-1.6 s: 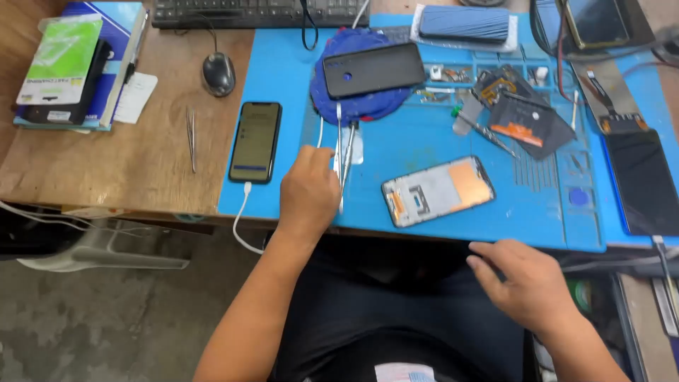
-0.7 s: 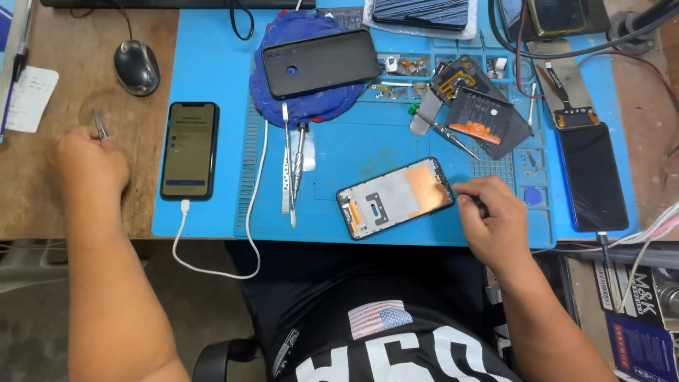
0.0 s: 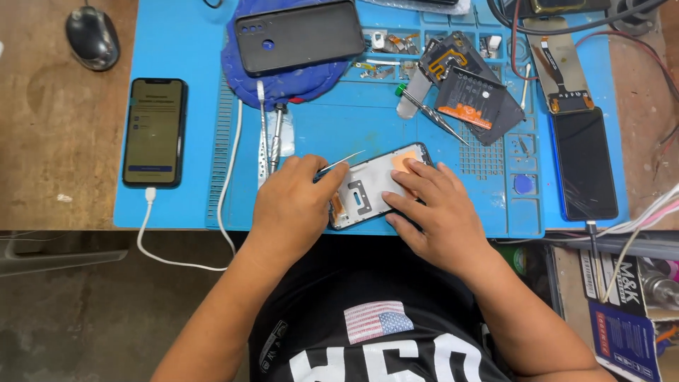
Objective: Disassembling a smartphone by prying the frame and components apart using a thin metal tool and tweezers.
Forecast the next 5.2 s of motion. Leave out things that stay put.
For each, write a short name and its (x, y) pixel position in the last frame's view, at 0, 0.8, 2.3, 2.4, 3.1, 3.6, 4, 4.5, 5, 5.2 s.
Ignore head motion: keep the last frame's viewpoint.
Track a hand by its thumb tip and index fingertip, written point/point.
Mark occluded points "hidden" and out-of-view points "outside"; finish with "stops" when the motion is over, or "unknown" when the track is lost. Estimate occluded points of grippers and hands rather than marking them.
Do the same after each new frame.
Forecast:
metal tweezers: (332, 166) (334, 163) (343, 160) (344, 160) (347, 159) (362, 153) (370, 152) (368, 161) (375, 155) (385, 149)
left hand: (323, 182)/(345, 168) (327, 183)/(342, 172) (334, 173)/(349, 167) (338, 171)/(352, 166) (335, 180)/(350, 166) (354, 172)/(362, 158) (355, 169)/(370, 153) (348, 171)/(355, 162) (350, 166)/(360, 163) (355, 166)/(370, 149)

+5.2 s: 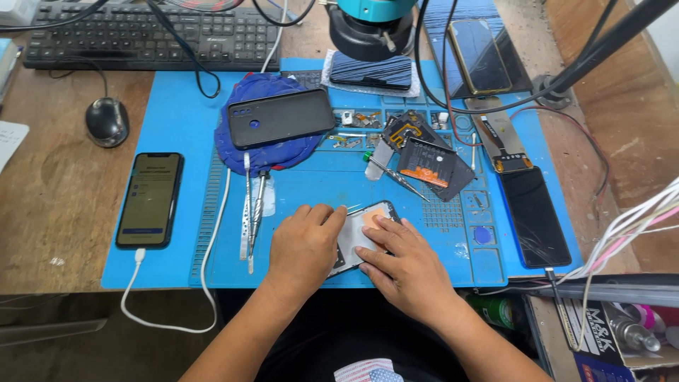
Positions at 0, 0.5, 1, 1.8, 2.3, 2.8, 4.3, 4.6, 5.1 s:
metal tweezers: (349, 210) (347, 213) (344, 213) (353, 211) (351, 214) (352, 214) (363, 208) (364, 208) (348, 210)
left hand: (329, 225)/(341, 209) (333, 230)/(341, 214) (340, 225)/(347, 211) (340, 224)/(348, 218) (336, 227)/(344, 220) (339, 225)/(346, 220) (345, 220)/(350, 211) (343, 213)/(350, 210) (343, 222)/(358, 213)

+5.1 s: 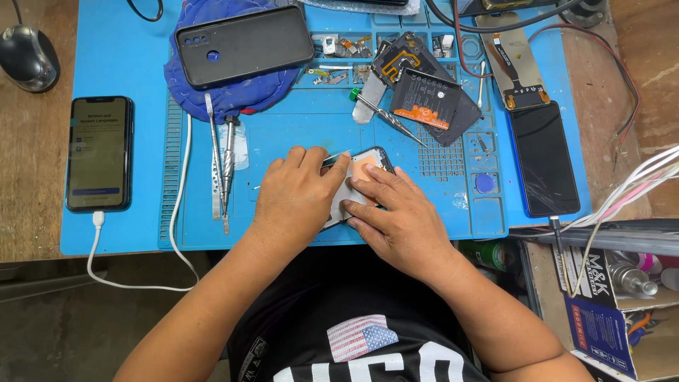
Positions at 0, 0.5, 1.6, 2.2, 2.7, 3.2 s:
metal tweezers: (333, 158) (333, 157) (341, 154) (350, 149) (360, 144) (361, 152)
left hand: (327, 172)/(344, 161) (327, 173)/(344, 161) (333, 172)/(349, 159) (348, 168)/(359, 155) (338, 162)/(359, 146) (345, 168)/(351, 157)

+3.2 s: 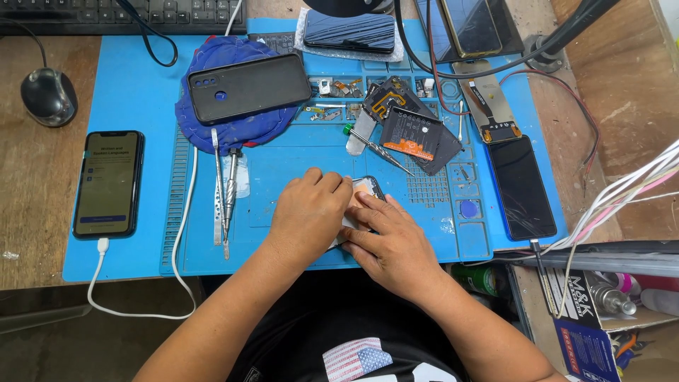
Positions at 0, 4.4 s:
metal tweezers: (355, 181) outside
right hand: (343, 243)/(337, 231) outside

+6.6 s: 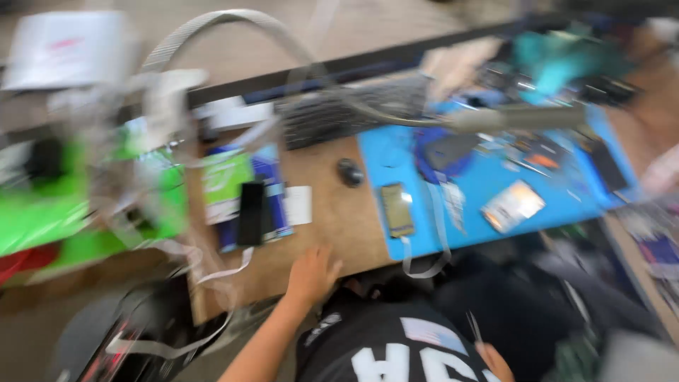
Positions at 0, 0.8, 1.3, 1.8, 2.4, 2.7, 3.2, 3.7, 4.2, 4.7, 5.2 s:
metal tweezers: (475, 329) hidden hidden hidden (483, 234) (487, 210) (498, 213) (501, 210) (509, 223) (513, 219) (515, 217)
left hand: (339, 264)/(330, 248) (369, 241)/(365, 248) unknown
right hand: (478, 345)/(473, 344) (564, 271)/(587, 248) (599, 290)/(603, 270) (598, 275)/(599, 263) (523, 246)/(522, 237) (507, 247)/(503, 242) (560, 241)/(557, 243) (542, 209)/(544, 176) (541, 206)/(542, 182) (541, 202)/(547, 183) (542, 202)/(548, 183)

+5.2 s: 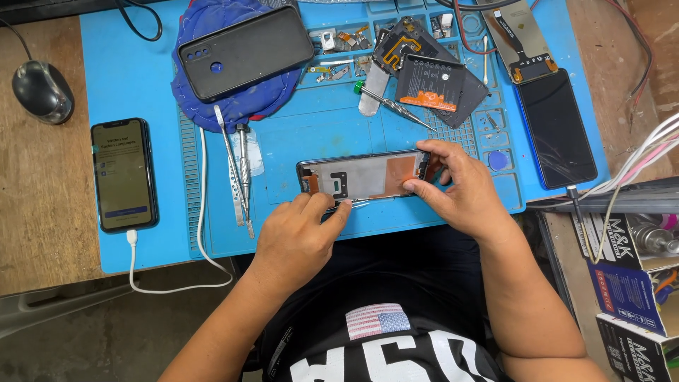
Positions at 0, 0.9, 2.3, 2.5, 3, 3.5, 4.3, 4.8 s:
metal tweezers: (350, 206) (357, 204) stops
left hand: (325, 218)/(347, 209) (335, 214)/(353, 208) (334, 212)/(349, 207) (336, 212)/(350, 207) (333, 213)/(347, 206) (334, 212)/(350, 206) (340, 219)/(351, 207) (333, 218)/(353, 204)

